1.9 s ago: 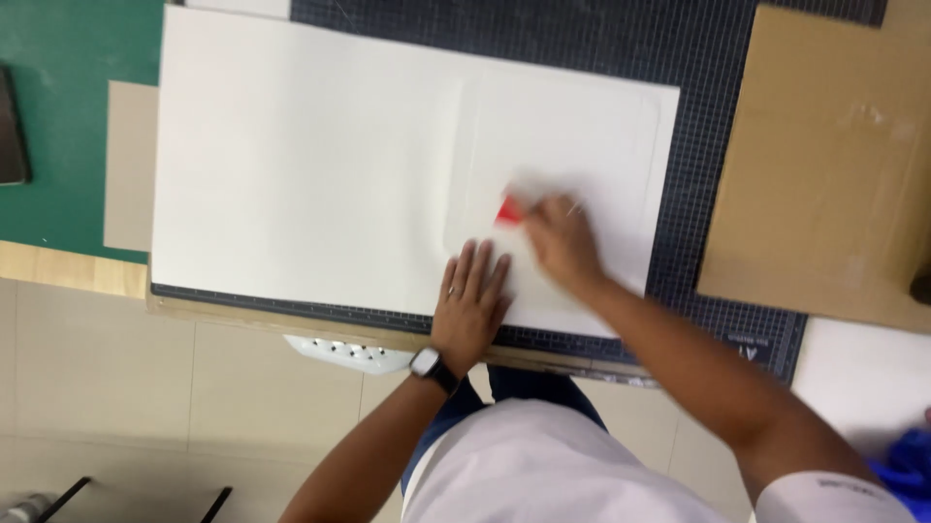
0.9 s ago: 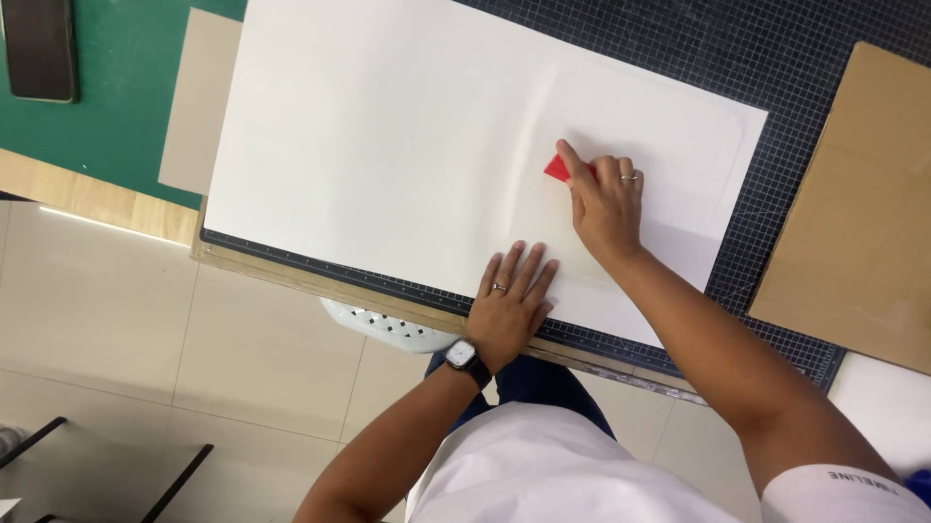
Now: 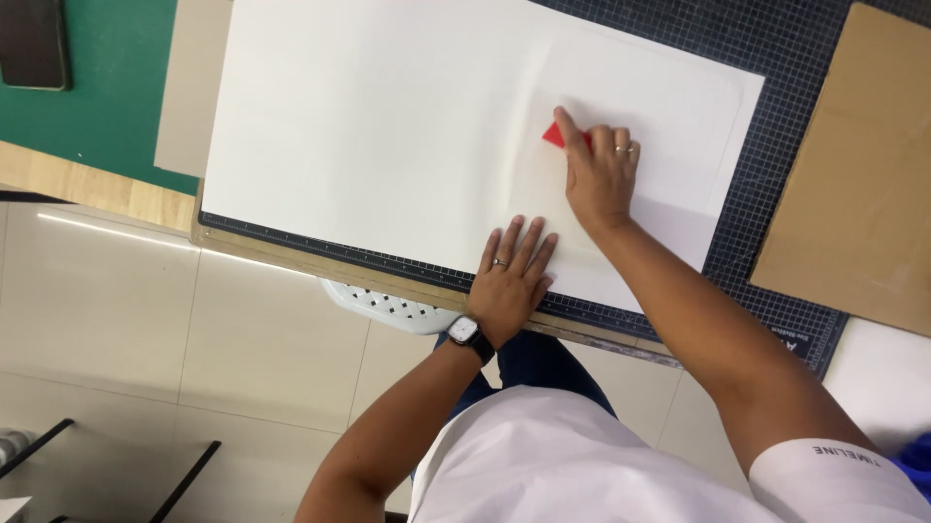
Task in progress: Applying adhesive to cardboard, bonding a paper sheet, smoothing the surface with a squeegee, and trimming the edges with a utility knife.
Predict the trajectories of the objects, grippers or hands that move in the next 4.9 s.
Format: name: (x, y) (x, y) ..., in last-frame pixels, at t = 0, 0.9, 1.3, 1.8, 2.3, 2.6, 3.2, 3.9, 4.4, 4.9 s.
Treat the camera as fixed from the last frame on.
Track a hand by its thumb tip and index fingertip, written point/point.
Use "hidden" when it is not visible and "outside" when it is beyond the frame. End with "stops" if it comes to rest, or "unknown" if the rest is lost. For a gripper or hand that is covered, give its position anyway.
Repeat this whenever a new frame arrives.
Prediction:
red plastic squeegee: (559, 135) (545, 176) (546, 177) (536, 202) (537, 179) (568, 76) (547, 156) (522, 193) (568, 22) (551, 42)
right hand: (567, 153)/(555, 122) (561, 183)/(545, 156) (557, 194)/(542, 169) (551, 214)/(536, 183) (552, 192)/(531, 168) (595, 85)/(574, 50) (562, 170)/(549, 142) (541, 193)/(521, 171) (577, 45)/outside (561, 74)/(555, 33)

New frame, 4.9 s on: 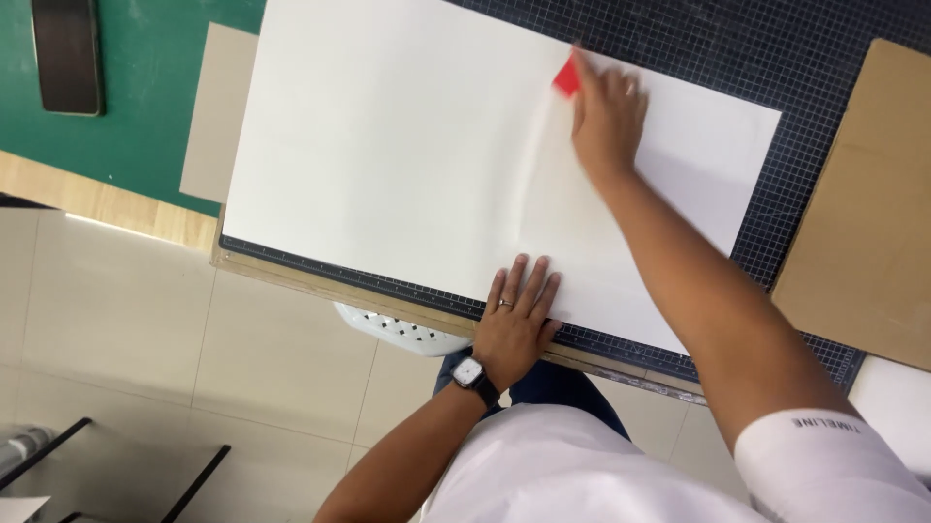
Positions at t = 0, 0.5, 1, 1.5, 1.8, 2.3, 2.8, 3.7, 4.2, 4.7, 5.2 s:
red plastic squeegee: (567, 77) (523, 210) (556, 221) (554, 271) (665, 266) (759, 102) (704, 282) (778, 130) (783, 156) (776, 118) (764, 121)
large white paper sheet with bonded cardboard: (492, 166) (494, 169) (495, 169) (499, 176) (500, 169) (511, 169) (510, 167) (508, 165) (503, 169) (509, 167) (514, 166)
left hand: (561, 321)/(561, 274) (559, 326)/(558, 283) (558, 337)/(561, 290) (559, 338)/(562, 294) (618, 314)/(626, 273) (627, 306)/(638, 264) (630, 296)/(640, 259) (690, 266)/(700, 211) (726, 238)/(732, 187) (729, 238)/(739, 186) (732, 237)/(742, 185)
right hand: (576, 107)/(571, 69) (537, 228)/(523, 201) (564, 236)/(552, 209) (573, 277)/(559, 248) (676, 274)/(680, 243) (762, 124)/(770, 91) (710, 293)/(716, 266) (766, 143)/(774, 153) (794, 164)/(800, 131) (788, 126)/(784, 107) (776, 131)/(773, 108)

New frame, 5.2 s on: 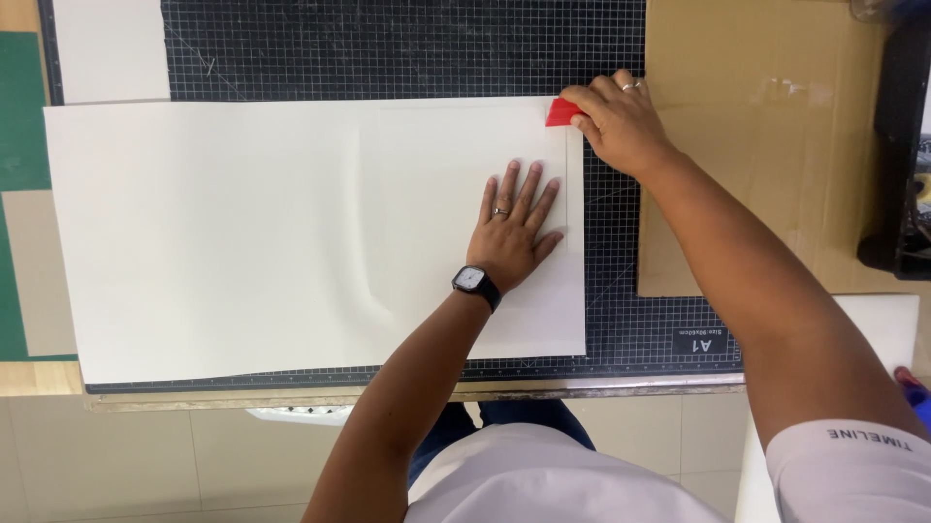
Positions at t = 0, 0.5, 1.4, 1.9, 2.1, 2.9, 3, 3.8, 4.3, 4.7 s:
red plastic squeegee: (563, 112) (556, 224) (585, 280) (496, 115) (478, 230) (385, 162) (381, 92) (470, 149) (534, 263) (565, 315)
large white paper sheet with bonded cardboard: (326, 234) (323, 229) (327, 237) (323, 238) (325, 238) (308, 242) (300, 250) (308, 246) (334, 288) (415, 197)
left hand: (563, 235)/(557, 182) (528, 221)/(538, 185) (497, 298)/(499, 255) (482, 373)/(480, 330) (482, 373)/(479, 329) (467, 399)/(460, 361) (446, 412)/(439, 382) (418, 411)/(414, 409) (374, 430)/(367, 405) (321, 289)/(309, 271)
right hand: (577, 118)/(567, 98) (573, 235)/(557, 212) (585, 292)/(581, 267) (512, 133)/(508, 111) (496, 237)/(484, 217) (406, 167)/(388, 149) (403, 108)/(390, 84) (464, 170)/(484, 133) (514, 276)/(535, 268) (546, 317)/(566, 303)

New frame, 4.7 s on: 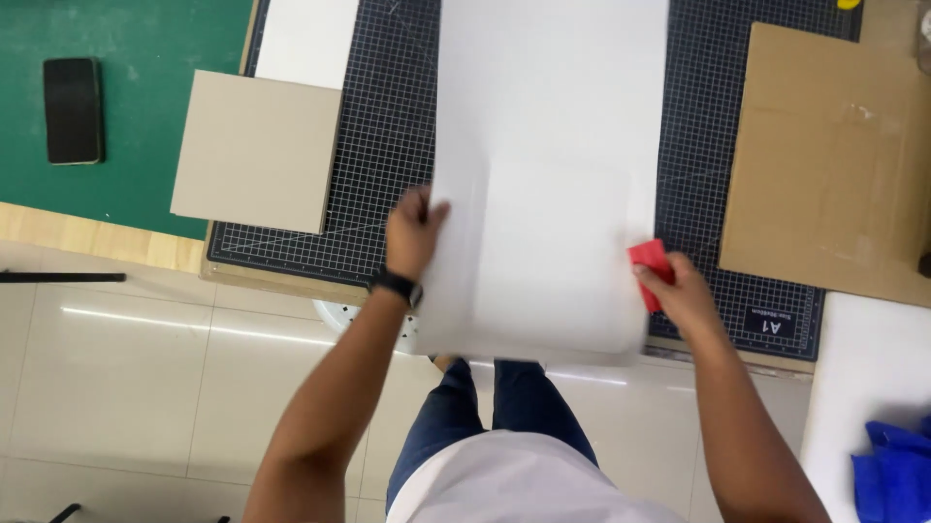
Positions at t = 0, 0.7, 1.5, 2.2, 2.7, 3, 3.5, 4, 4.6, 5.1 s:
red plastic squeegee: (652, 270) (589, 148) (478, 129) (477, 114) (610, 177) (606, 142) (561, 136) (495, 103) (521, 136) (585, 158)
large white paper sheet with bonded cardboard: (545, 138) (545, 138) (541, 108) (542, 97) (540, 110) stops
left hand: (444, 205)/(435, 190) (536, 259)/(515, 212) (522, 207)/(486, 167) (521, 205)/(486, 163) (524, 208)/(488, 166) (527, 189)/(484, 149) stops
right hand: (636, 269)/(651, 262) (596, 160)/(596, 141) (484, 130)/(473, 115) (483, 115)/(476, 105) (618, 172)/(600, 166) (610, 154)/(608, 132) (564, 146)/(566, 125) (502, 117)/(504, 93) (524, 130)/(520, 123) (592, 153)/(572, 147)

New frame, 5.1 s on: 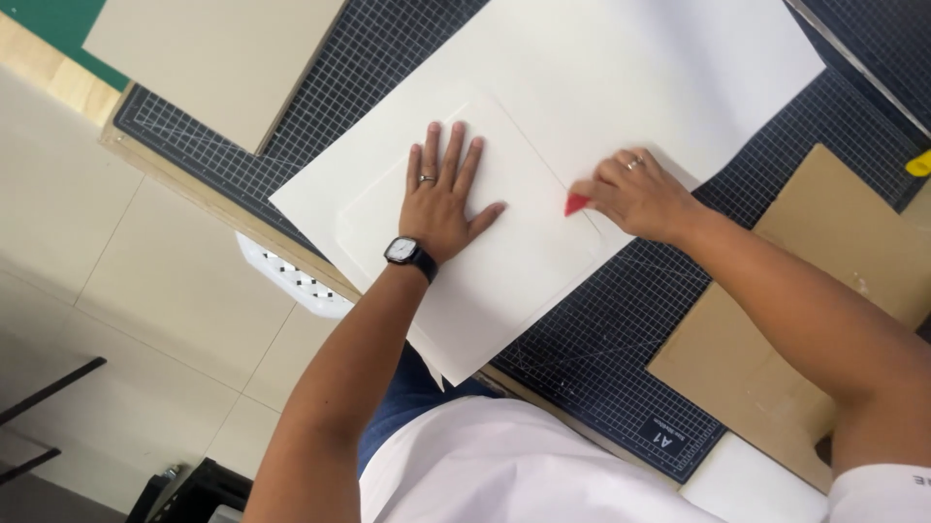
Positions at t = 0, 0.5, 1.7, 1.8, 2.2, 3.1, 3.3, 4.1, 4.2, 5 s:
red plastic squeegee: (577, 203) (600, 236) (490, 91) (491, 90) (504, 122) (521, 173) (483, 111) (525, 143) (539, 170) (501, 137)
large white paper sheet with bonded cardboard: (553, 134) (555, 137) (544, 117) (544, 117) (542, 118) (537, 123) (538, 123) (538, 118) (542, 130) (546, 129)
left hand: (503, 206)/(481, 141) (505, 207)/(481, 142) (498, 202)/(474, 144) (498, 202)/(474, 145) (497, 203)/(476, 148) (501, 310)/(505, 260) (505, 314)/(512, 265) stops
right hand: (587, 203)/(570, 185) (613, 235)/(600, 224) (499, 85)/(485, 74) (502, 87)/(487, 76) (512, 124)/(503, 112) (526, 172)/(522, 161) (497, 124)/(495, 104) (536, 151)/(539, 140) (545, 162)/(548, 151) (516, 131)/(518, 130)

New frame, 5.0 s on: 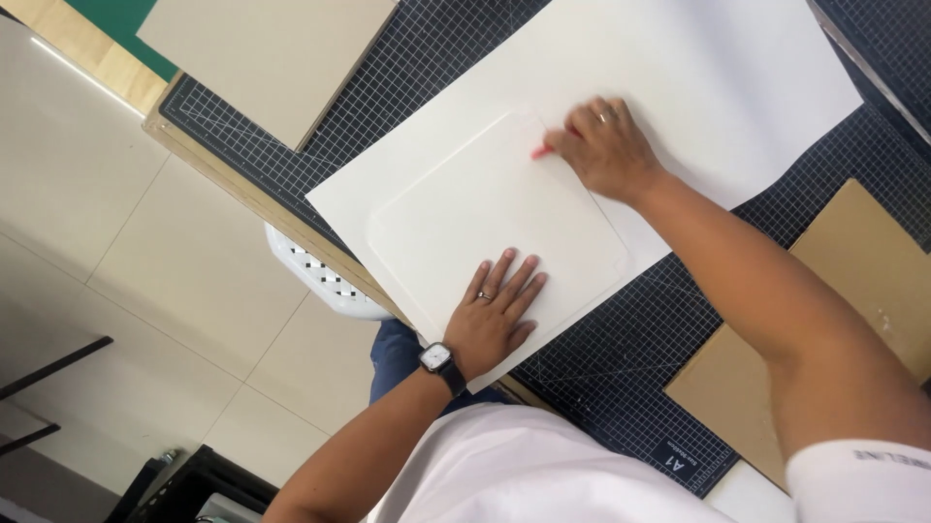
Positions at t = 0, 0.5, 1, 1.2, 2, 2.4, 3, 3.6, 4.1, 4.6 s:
red plastic squeegee: (543, 151) (582, 194) (602, 226) (545, 147) (612, 241) (543, 167) (579, 217) (452, 154) (511, 288) (662, 290)
large white paper sheet with bonded cardboard: (589, 147) (592, 147) (595, 149) (596, 149) (595, 148) (588, 148) (592, 147) (571, 170) (565, 171) (562, 176)
left hand: (534, 323)/(545, 276) (535, 325)/(546, 276) (536, 325)/(547, 276) (538, 322)/(547, 275) (534, 325)/(546, 276) (533, 331)/(549, 293) (459, 316)/(465, 272) (422, 356)/(457, 326) (423, 341)/(466, 316) (417, 337)/(463, 323)
right hand: (558, 147)/(560, 145) (592, 187)/(593, 184) (608, 214)/(605, 212) (570, 137)/(558, 141) (618, 232)/(614, 229) (568, 153)/(560, 154) (580, 231)/(588, 196) (463, 183)/(472, 157) (518, 293)/(532, 264) (655, 285)/(697, 277)

